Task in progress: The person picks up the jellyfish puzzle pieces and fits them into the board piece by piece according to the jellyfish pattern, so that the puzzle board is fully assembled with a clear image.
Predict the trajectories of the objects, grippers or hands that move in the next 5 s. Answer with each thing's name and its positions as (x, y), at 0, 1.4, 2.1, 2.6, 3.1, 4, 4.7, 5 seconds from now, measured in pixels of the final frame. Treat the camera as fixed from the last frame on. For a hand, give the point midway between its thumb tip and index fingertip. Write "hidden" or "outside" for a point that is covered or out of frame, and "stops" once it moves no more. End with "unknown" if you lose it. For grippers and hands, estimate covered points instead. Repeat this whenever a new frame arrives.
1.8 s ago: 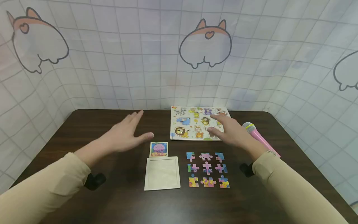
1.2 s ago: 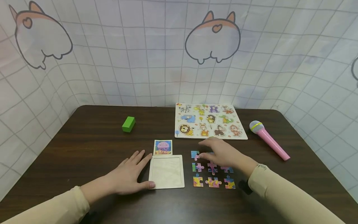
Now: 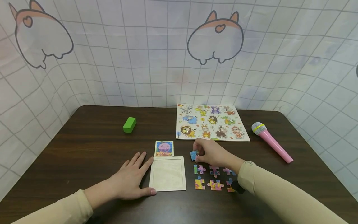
blue and pink corner puzzle piece: (195, 156) (159, 165) stops
pink jellyfish head puzzle piece: (213, 158) (213, 158) (213, 158) (213, 158) (213, 157) (212, 157) (202, 152) (187, 153)
right hand: (195, 154) (162, 162) (165, 164) (165, 164) (179, 153) (212, 155) (201, 152) (187, 151)

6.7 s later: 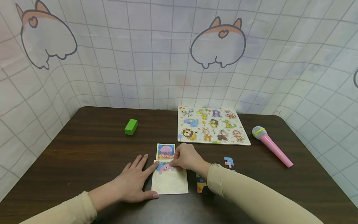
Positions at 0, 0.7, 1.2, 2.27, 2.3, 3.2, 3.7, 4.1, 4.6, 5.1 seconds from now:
blue corner puzzle piece with pink tab: (229, 162) (229, 162) (229, 162) (228, 161) (228, 161) (203, 154) (183, 163) (179, 166) stops
right hand: (172, 163) (177, 165) (186, 159) (224, 160) (224, 160) (202, 151) (184, 159) (180, 163) stops

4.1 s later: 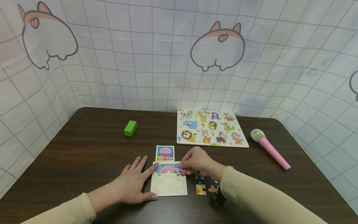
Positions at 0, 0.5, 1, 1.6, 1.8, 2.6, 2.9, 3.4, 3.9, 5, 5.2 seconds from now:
green and pink edge puzzle piece: (200, 175) (200, 175) (200, 175) (200, 175) (200, 175) (200, 175) (199, 174) (198, 174) (185, 171) (161, 177) (161, 177)
right hand: (179, 164) (180, 166) (180, 166) (180, 166) (180, 165) (199, 165) (198, 172) (197, 170) (185, 165) (162, 172) (163, 171)

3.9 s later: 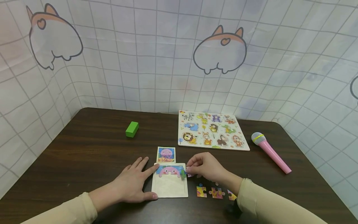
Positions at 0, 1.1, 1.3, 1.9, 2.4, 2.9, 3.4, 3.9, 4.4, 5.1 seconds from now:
green and pink edge puzzle piece: (186, 173) (162, 179) stops
pink cross-shaped puzzle piece: (215, 177) (215, 177) (215, 177) (215, 177) (215, 177) (215, 177) (215, 177) (214, 173) (206, 167) (179, 176)
right hand: (186, 167) (163, 173) (164, 173) (163, 173) (179, 163) (208, 161) (211, 172) (210, 170) (203, 165) (179, 170)

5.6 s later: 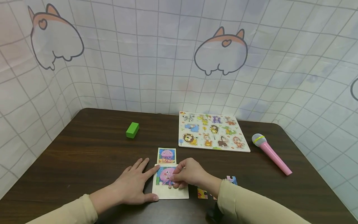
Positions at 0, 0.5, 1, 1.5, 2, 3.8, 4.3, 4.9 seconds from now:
pink and blue edge puzzle piece: (232, 179) (232, 179) (232, 179) (232, 179) (232, 179) (231, 180) (227, 176) (205, 169)
right hand: (171, 176) (172, 175) (173, 176) (172, 176) (172, 177) (230, 178) (226, 171) (205, 165)

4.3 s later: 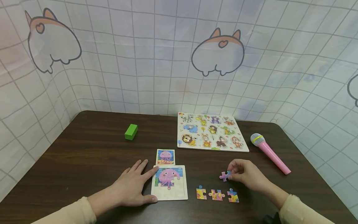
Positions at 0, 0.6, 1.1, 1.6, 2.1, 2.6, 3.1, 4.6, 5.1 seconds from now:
pink and blue edge puzzle piece: (226, 176) (203, 169) (180, 179) (178, 181) stops
right hand: (225, 172) (204, 165) (183, 174) (180, 176) (181, 176) (179, 176) (180, 177) (200, 181) (198, 190)

